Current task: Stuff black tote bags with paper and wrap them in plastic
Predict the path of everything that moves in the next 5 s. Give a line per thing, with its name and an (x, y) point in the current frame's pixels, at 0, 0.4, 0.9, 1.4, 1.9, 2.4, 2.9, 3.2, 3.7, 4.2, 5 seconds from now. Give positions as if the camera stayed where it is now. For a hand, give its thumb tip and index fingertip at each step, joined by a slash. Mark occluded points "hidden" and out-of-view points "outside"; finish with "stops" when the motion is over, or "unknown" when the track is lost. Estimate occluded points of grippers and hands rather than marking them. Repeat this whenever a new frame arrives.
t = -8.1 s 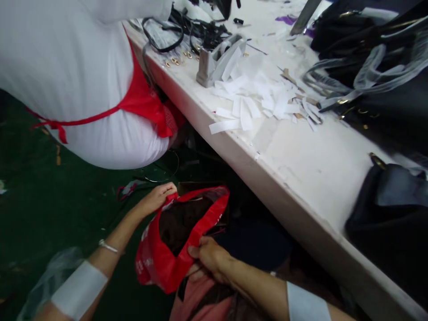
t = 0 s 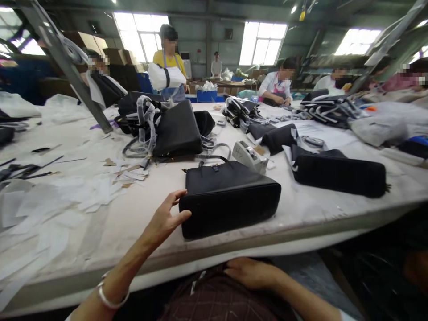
black tote bag: (227, 196) (217, 203) (205, 209) (208, 210) (208, 204) (205, 199) (208, 192) (208, 199) (213, 197) (213, 196) (218, 203)
left hand: (187, 209)/(185, 193) (185, 209)/(182, 207) (187, 221)/(183, 213) (195, 200)/(189, 210) (194, 196)/(196, 195) (208, 158)/(213, 159) (210, 153)/(215, 144) (196, 160)/(204, 155) (210, 151)/(217, 148) (214, 149)/(214, 150) (215, 146)/(214, 145)
right hand: (233, 282)/(230, 283) (275, 203)/(275, 199) (227, 217)/(238, 220) (225, 194)/(228, 193) (201, 216)/(196, 196) (200, 218)/(196, 197) (202, 207)/(197, 197) (202, 213)/(200, 197) (208, 205)/(203, 193) (218, 163)/(220, 148) (228, 158)/(229, 159)

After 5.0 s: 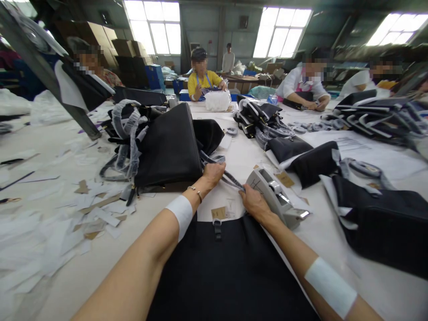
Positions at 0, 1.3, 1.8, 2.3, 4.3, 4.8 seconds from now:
black tote bag: (224, 272) (225, 283) (232, 303) outside hidden hidden
left hand: (222, 171)/(221, 169) (204, 176)/(211, 171) (199, 177)/(200, 176) outside/(186, 318) unknown
right hand: (241, 192)/(242, 192) (232, 182)/(234, 180) (241, 195)/(243, 197) outside/(272, 292) (317, 205)/(312, 206) (295, 200)/(298, 196)

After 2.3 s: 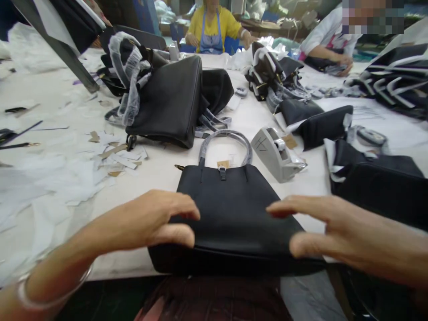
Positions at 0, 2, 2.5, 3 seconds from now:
black tote bag: (231, 218) hidden hidden (222, 197)
right hand: (279, 233)/(266, 205) (317, 155)/(311, 157) (294, 159)/(297, 156) (296, 159)/(299, 159)

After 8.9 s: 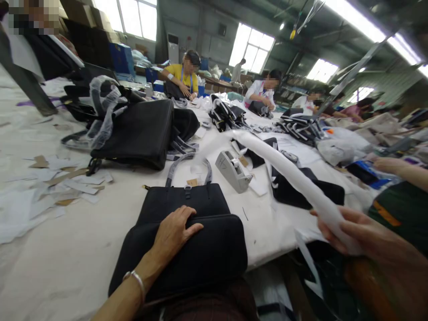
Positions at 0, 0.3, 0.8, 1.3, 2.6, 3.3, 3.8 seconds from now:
long white paper roll: hidden (185, 202) (207, 200) (207, 216) (203, 205) (191, 202) (200, 206)
left hand: (200, 222)/(196, 215) (176, 202)/(179, 189) (137, 194)/(149, 194) (135, 193)/(148, 197) (178, 201)/(177, 193) (173, 200)/(166, 209) (170, 203)/(169, 206)

